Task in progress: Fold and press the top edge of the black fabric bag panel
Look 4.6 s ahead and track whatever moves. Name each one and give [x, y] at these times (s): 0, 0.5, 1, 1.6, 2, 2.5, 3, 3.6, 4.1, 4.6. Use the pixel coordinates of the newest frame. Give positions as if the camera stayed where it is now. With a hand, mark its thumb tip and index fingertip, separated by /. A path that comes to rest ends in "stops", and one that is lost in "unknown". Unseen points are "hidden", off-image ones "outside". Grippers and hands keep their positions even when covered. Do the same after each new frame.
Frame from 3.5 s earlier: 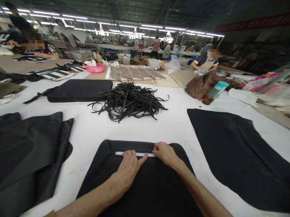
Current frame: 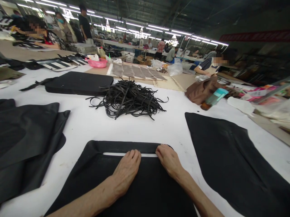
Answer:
left hand: [133, 164]/[140, 153] [138, 166]/[150, 154] [127, 162]/[137, 154] [125, 163]/[136, 154] [129, 170]/[139, 153] [168, 190]/[165, 163] [170, 190]/[169, 167] [169, 192]/[172, 168] [169, 195]/[173, 168] [131, 183]/[131, 159]
right hand: [158, 151]/[158, 155] [160, 151]/[157, 153] [159, 152]/[160, 152] [160, 153]/[163, 154] [167, 146]/[166, 148] [159, 148]/[164, 146] [159, 149]/[164, 145] [164, 142]/[163, 143] [174, 160]/[172, 154] [153, 161]/[149, 155]

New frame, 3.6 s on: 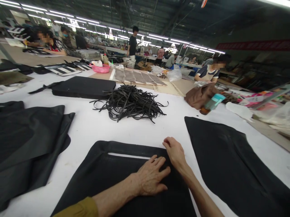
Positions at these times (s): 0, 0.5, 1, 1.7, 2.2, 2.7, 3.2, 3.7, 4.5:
black fabric bag panel: [129, 184] [127, 183] [136, 180] [135, 178] [134, 178] [135, 177] [135, 177] [132, 180] [132, 183]
left hand: [169, 192]/[172, 169] [170, 194]/[174, 169] [133, 182]/[133, 159] [127, 186]/[126, 160] [127, 186]/[126, 160] unknown
right hand: [165, 144]/[163, 145] [174, 162]/[172, 156] [154, 162]/[151, 156] [124, 146]/[124, 147] [123, 146]/[124, 147] [125, 148]/[124, 146] [124, 147]/[123, 147] [136, 141]/[134, 140] [135, 169]/[135, 155]

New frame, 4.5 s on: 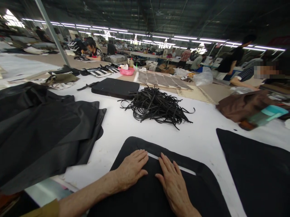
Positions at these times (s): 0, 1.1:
black fabric bag panel: [155, 186] [162, 187]
left hand: [146, 173]/[150, 158] [131, 165]/[130, 148]
right hand: [157, 172]/[158, 158] [208, 168]/[205, 162]

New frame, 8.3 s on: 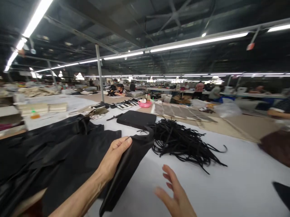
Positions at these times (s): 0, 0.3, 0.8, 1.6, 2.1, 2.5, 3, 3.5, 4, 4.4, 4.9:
black fabric bag panel: [125, 169] [170, 193] [165, 193] [179, 208] outside outside outside outside outside outside outside
left hand: [133, 140]/[133, 149] [161, 171]/[159, 175] [158, 178]/[164, 171] [147, 160]/[149, 157] [135, 159]/[134, 159] unknown
right hand: [161, 185]/[165, 168] [186, 168]/[182, 174] [177, 175]/[174, 183] [214, 190]/[222, 209] outside outside outside outside outside outside unknown

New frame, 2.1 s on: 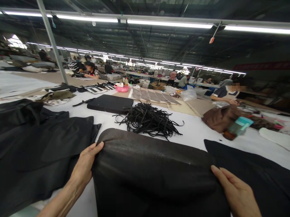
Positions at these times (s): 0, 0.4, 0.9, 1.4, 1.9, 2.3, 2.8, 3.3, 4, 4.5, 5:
black fabric bag panel: [156, 184] [161, 202] [149, 212] [149, 213] outside outside outside [149, 203] [144, 210] [145, 204] [144, 201]
right hand: [211, 169]/[212, 172] [232, 179]/[229, 176] [197, 179]/[198, 183] [175, 188]/[172, 175] outside outside unknown

